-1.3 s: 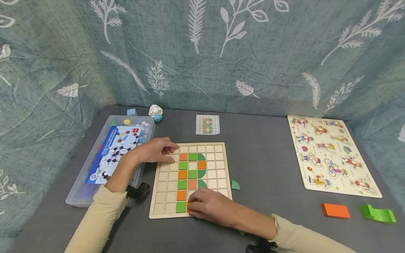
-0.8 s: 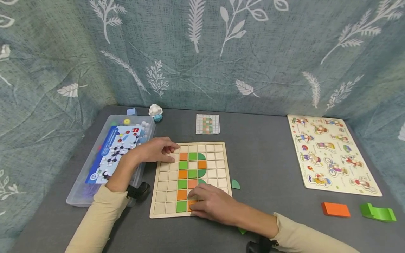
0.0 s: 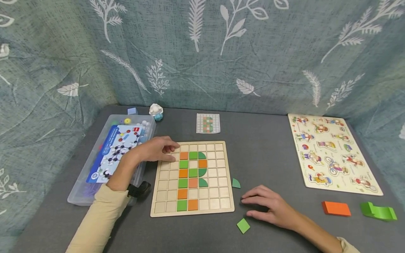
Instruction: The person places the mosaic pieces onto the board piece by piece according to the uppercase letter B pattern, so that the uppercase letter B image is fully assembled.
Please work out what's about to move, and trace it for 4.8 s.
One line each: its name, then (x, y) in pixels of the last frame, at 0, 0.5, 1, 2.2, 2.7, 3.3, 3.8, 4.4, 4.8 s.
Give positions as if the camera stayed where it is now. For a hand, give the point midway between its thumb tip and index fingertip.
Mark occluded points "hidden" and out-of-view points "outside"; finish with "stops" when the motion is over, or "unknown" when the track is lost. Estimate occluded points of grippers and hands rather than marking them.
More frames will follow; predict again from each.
light green square tile: (244, 226) (243, 226) (242, 225) (201, 192) stops
right hand: (235, 206) (235, 221) (234, 225) (193, 194) (195, 196) (226, 179) (228, 184) (228, 188) (224, 186)

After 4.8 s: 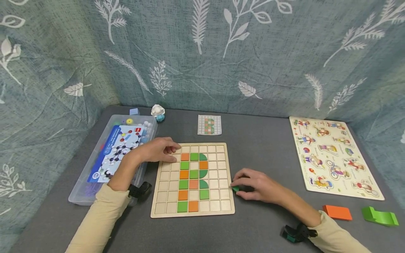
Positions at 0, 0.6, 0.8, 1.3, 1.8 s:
dark green quarter-circle tile: (236, 188) (215, 200) (211, 204) (206, 209) (202, 206)
right hand: (224, 188) (205, 199) (202, 203) (196, 209) (192, 205)

